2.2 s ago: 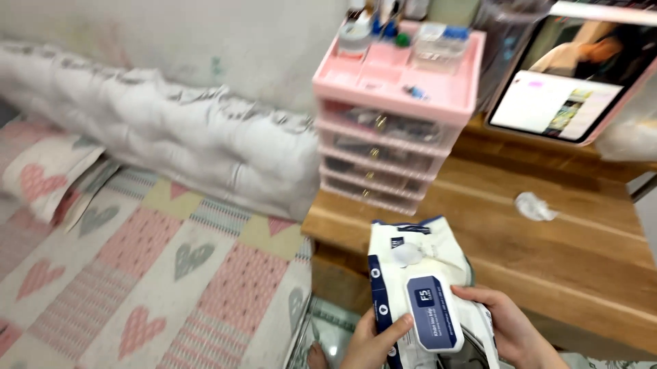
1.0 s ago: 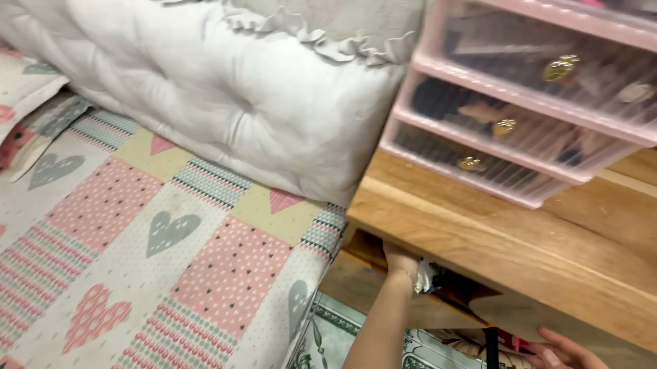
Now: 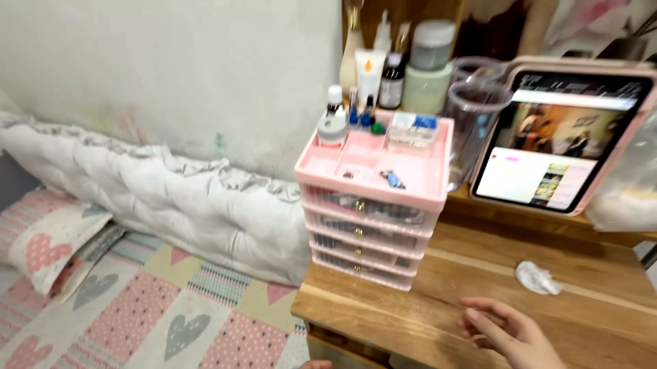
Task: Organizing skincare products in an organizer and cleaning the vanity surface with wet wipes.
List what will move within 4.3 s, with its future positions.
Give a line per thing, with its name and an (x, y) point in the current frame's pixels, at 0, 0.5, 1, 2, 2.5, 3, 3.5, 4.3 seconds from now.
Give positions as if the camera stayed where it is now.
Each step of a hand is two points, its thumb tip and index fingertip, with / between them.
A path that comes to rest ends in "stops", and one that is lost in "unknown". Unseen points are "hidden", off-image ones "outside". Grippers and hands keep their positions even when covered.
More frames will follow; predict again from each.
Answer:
crumpled white wet wipe: (537, 278) (537, 278) (509, 253) (494, 236) (463, 246) (619, 262) (563, 272) (616, 293)
left hand: (375, 349)/(376, 338) (439, 319)/(437, 306) (472, 308)/(466, 301) (500, 293)/(496, 287) (498, 294)/(496, 289) (489, 295)/(489, 291) (473, 281)/(474, 276) (477, 283)/(478, 279)
right hand: (476, 314)/(468, 305) (536, 300)/(532, 294) (511, 265)/(504, 249) (504, 244)/(496, 234) (476, 255)/(470, 242) (606, 268)/(607, 252) (562, 287)/(564, 267) (613, 307)/(616, 291)

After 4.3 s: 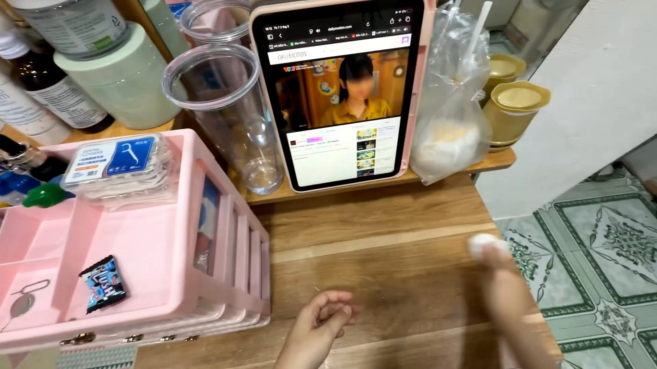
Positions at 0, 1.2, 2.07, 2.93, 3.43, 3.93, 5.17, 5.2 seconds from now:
crumpled white wet wipe: (487, 247) (461, 276) (372, 311) (330, 365) (555, 359) (304, 337) (461, 344) (475, 345)
pink plastic drawer organizer: (133, 256) (133, 256) (133, 256) (133, 256) (133, 256) (133, 256) (408, 253) (426, 253)
left hand: (347, 312)/(351, 300) (309, 336)/(314, 325) (326, 325)/(332, 313) (302, 340)/(309, 329) (259, 355)/(269, 338) outside/(3, 344) unknown
right hand: (483, 268)/(485, 249) (434, 279)/(431, 281) (359, 336)/(359, 319) outside/(323, 365) (543, 361)/(541, 344) (316, 330)/(312, 309) (466, 344)/(465, 290) (464, 345)/(464, 293)

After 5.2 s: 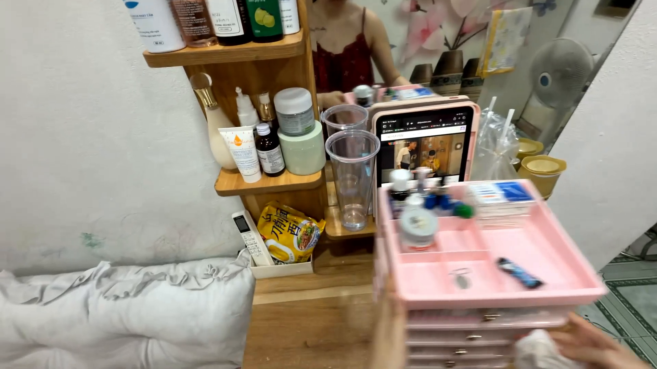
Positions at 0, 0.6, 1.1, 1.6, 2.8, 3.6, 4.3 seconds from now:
crumpled white wet wipe: (540, 351) (474, 348) (429, 346) (369, 351) (360, 350) outside (282, 336)
pink plastic drawer organizer: (477, 287) (485, 268) (492, 252) stops

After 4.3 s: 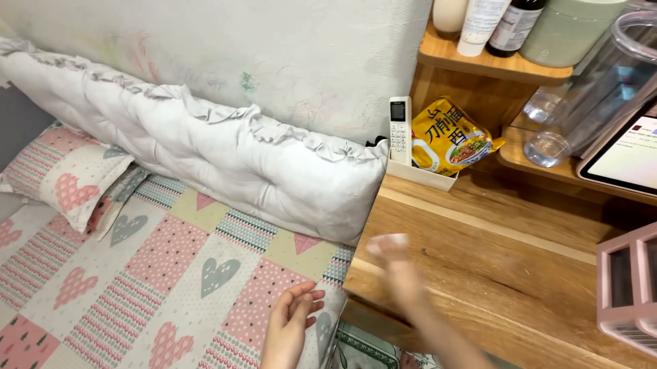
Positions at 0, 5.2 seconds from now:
crumpled white wet wipe: (388, 245) (415, 263)
white tray with remote and yellow packet: (426, 154) (324, 222)
left hand: (307, 298)/(312, 288) (305, 250)/(306, 247)
right hand: (393, 251)/(383, 250) (444, 220)/(433, 207)

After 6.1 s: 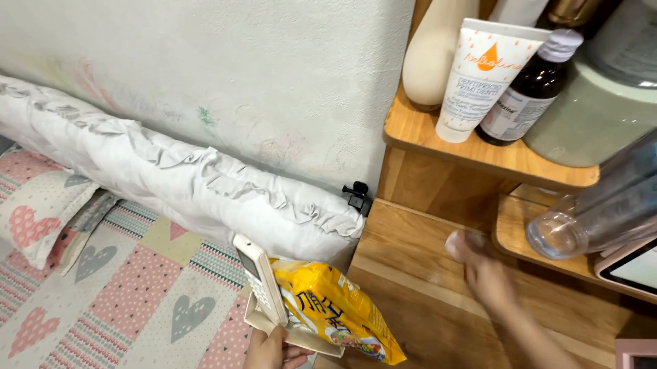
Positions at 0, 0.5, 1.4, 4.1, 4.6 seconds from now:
crumpled white wet wipe: (460, 244) (469, 309) outside hidden hidden
white tray with remote and yellow packet: (303, 318) (353, 267) (367, 279) (411, 232) (420, 227)
left hand: (284, 321)/(283, 311) (331, 275)/(340, 272) (337, 290)/(349, 288) (387, 239)/(399, 241) (397, 231)/(404, 237)

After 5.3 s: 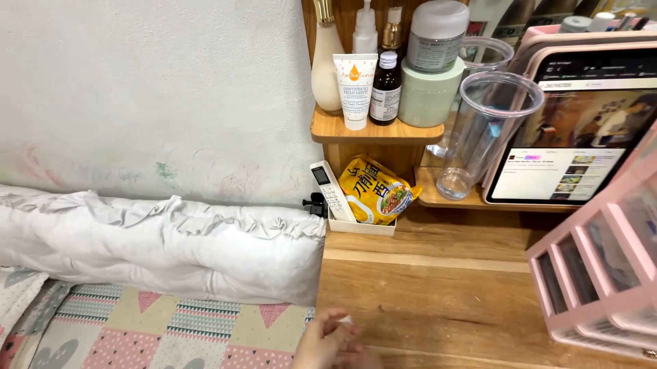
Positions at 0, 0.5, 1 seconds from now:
crumpled white wet wipe: (346, 325) outside outside
left hand: (346, 329)/(345, 315) (434, 332)/(432, 319) (618, 309)/(588, 286)
right hand: (372, 338)/(367, 328) (519, 363)/(519, 348) outside

